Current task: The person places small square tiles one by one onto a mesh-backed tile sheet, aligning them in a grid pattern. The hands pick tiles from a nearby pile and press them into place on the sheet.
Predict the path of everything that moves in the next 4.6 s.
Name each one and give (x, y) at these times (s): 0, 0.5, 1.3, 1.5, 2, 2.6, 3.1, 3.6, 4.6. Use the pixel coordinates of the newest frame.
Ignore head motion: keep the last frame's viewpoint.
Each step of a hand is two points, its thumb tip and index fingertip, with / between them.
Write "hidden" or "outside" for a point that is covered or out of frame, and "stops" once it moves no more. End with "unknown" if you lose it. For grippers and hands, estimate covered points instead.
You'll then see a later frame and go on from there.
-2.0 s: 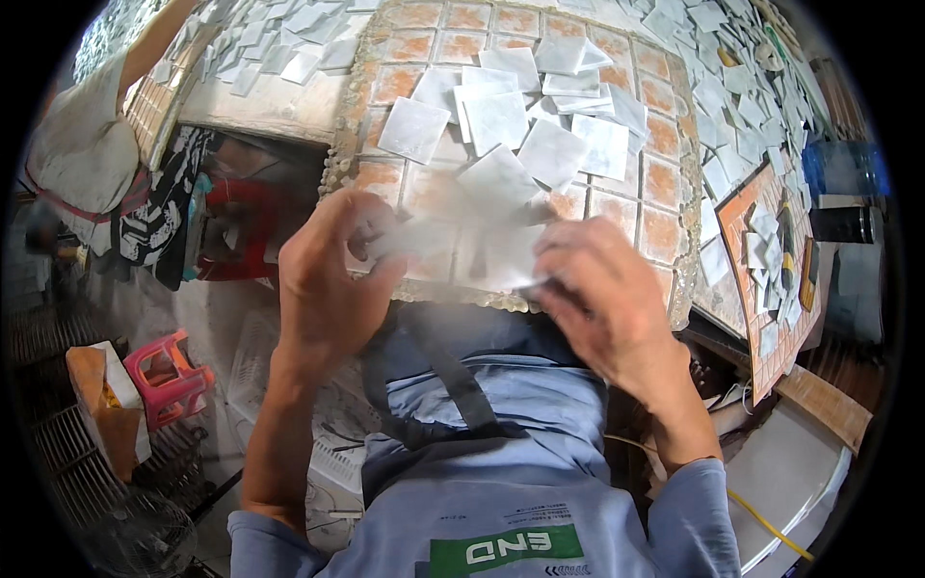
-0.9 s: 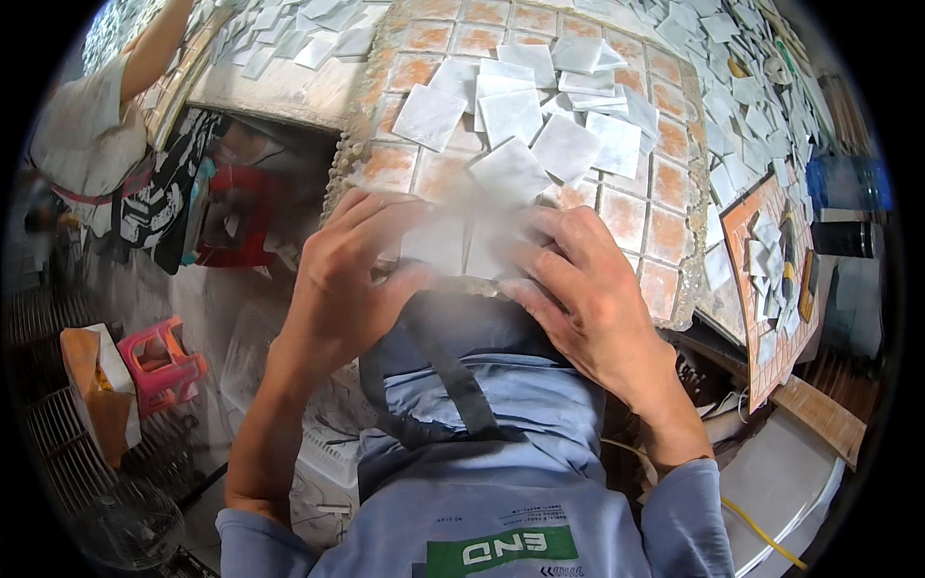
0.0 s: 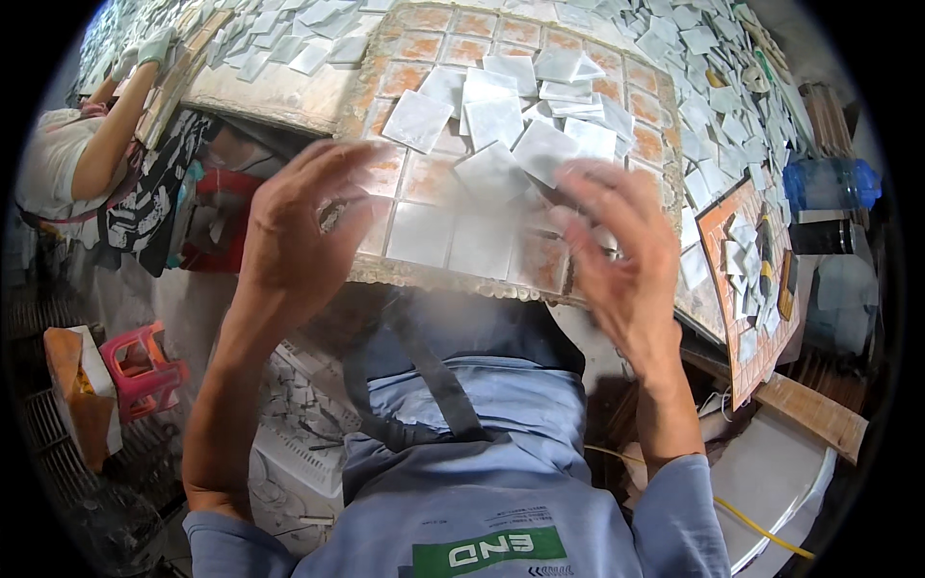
white square tile: (491, 175) (467, 165) (549, 278) (554, 283) (550, 279) (537, 263) (533, 255) stops
white square tile: (543, 152) (598, 147) (640, 238) (639, 240) (640, 240) (639, 239) (632, 252) (604, 253) (589, 263)
left hand: (389, 217)/(396, 160) (485, 192)/(471, 147) (536, 315)/(570, 237) (524, 321)/(567, 244) (510, 306)/(566, 245) (512, 289)/(555, 233) (511, 278)/(547, 220) (546, 251)/(574, 211) (557, 288)/(578, 235)
right hand: (551, 232)/(544, 191) (617, 160)/(615, 139) (663, 233)/(653, 227) (662, 239)/(654, 229) (663, 239)/(654, 230) (661, 240)/(652, 226) (655, 253)/(648, 237) (631, 251)/(624, 228) (615, 271)/(612, 247)

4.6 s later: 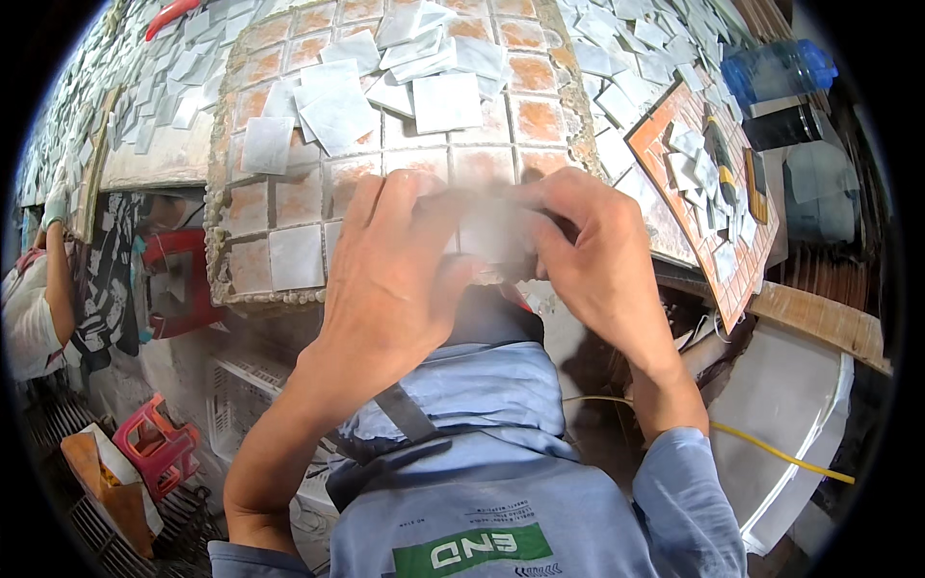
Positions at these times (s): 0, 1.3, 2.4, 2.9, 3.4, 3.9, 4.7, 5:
white square tile: (447, 103) (561, 249) hidden (554, 239) stops
white square tile: (340, 120) (328, 133) (534, 245) (550, 173) (552, 170) (552, 183) (545, 181) (545, 181)
white square tile: hidden (485, 55) (485, 55) (485, 55) (485, 55) (485, 55) (498, 41) (534, 97)
left hand: (462, 266)/(465, 203) (341, 144)/(316, 119) (503, 235)/(503, 212) (490, 215)/(491, 171) (511, 184)/(508, 136) (508, 191)/(518, 152) (365, 103)/(373, 87) (331, 114)/(338, 92)
right hand: (527, 227)/(517, 201) (576, 262)/(572, 229) (543, 233)/(537, 193) (565, 155)/(555, 132) (571, 153)/(564, 138) (582, 188)/(561, 155) (535, 44)/(522, 28) (567, 80)/(553, 75)

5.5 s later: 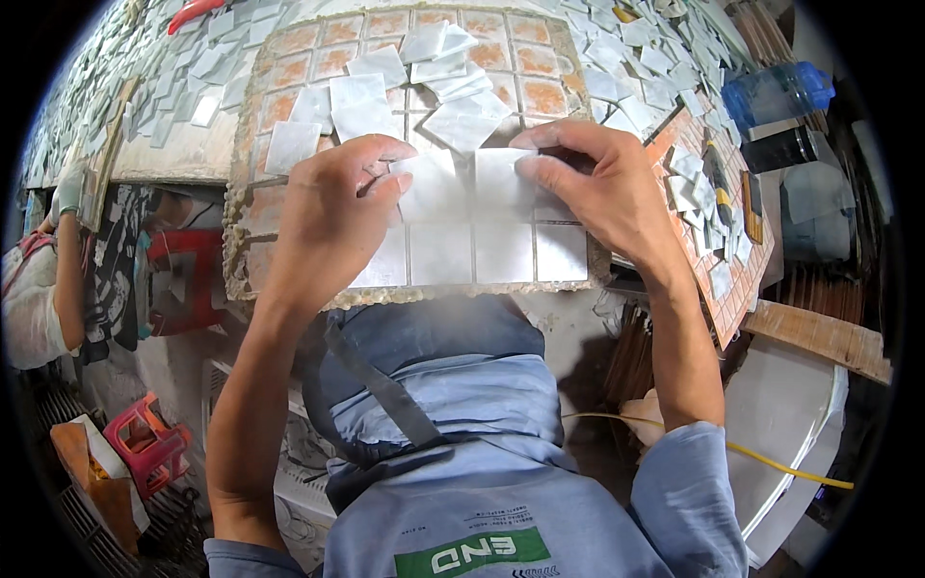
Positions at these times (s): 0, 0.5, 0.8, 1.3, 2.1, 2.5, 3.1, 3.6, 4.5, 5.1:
white square tile: (460, 84) (460, 84) (460, 84) (460, 84) (460, 84) (460, 85) (558, 136) (548, 141) stops
white square tile: (363, 110) (363, 110) (363, 110) (363, 110) (363, 110) (370, 126) (366, 102) (348, 151) (372, 187) (378, 195)
left hand: (397, 179)/(399, 163) (419, 191)/(420, 156) (415, 192)/(415, 163) (416, 219)/(424, 164) (423, 207)/(423, 155) (368, 157)/(357, 107) (364, 113)/(344, 108) (324, 131)/(340, 150) (365, 210)/(364, 157) (367, 221)/(376, 169)
right hand: (528, 160)/(522, 147) (529, 175)/(525, 158) (530, 181)/(533, 165) (536, 172)/(536, 167) (535, 202)/(520, 163) (470, 145)/(483, 106) (574, 116)/(570, 108) (576, 141)/(560, 119) (557, 136)/(553, 123) (559, 140)/(551, 126)

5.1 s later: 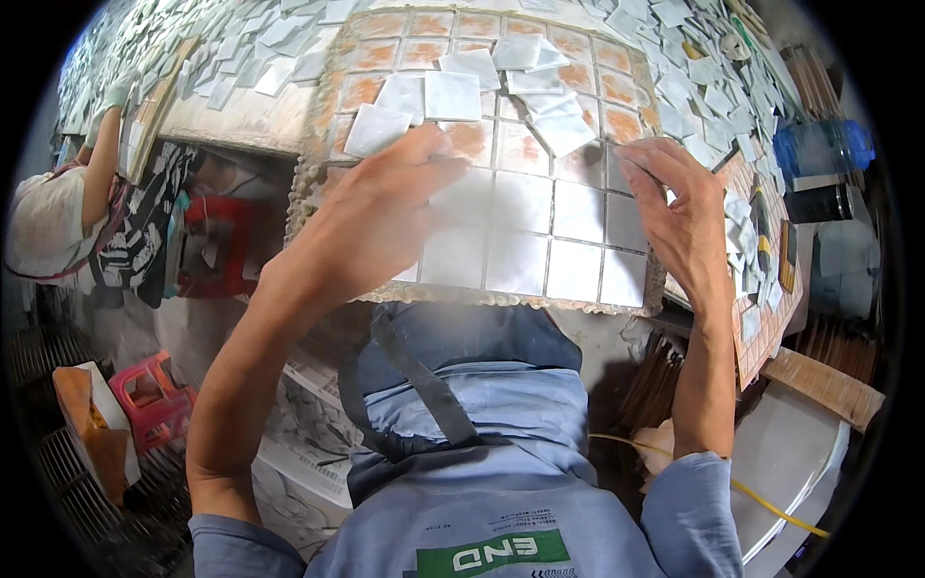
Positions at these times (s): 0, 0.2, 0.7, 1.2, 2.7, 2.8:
white square tile: (376, 131) (376, 131) (353, 171) (333, 212) (335, 249) (336, 249)
white square tile: (564, 133) (564, 133) (446, 91) (437, 134) (464, 157) (464, 158)
left hand: (441, 219)/(457, 169) (443, 223)/(459, 171) (392, 150)/(360, 100) (320, 204)/(312, 180) (334, 285)/(322, 227) (332, 284)/(322, 225)
right hand: (632, 171)/(626, 155) (633, 168)/(623, 149) (474, 107)/(469, 66) (459, 124)/(459, 119) (483, 154)/(481, 147) (483, 153)/(481, 146)

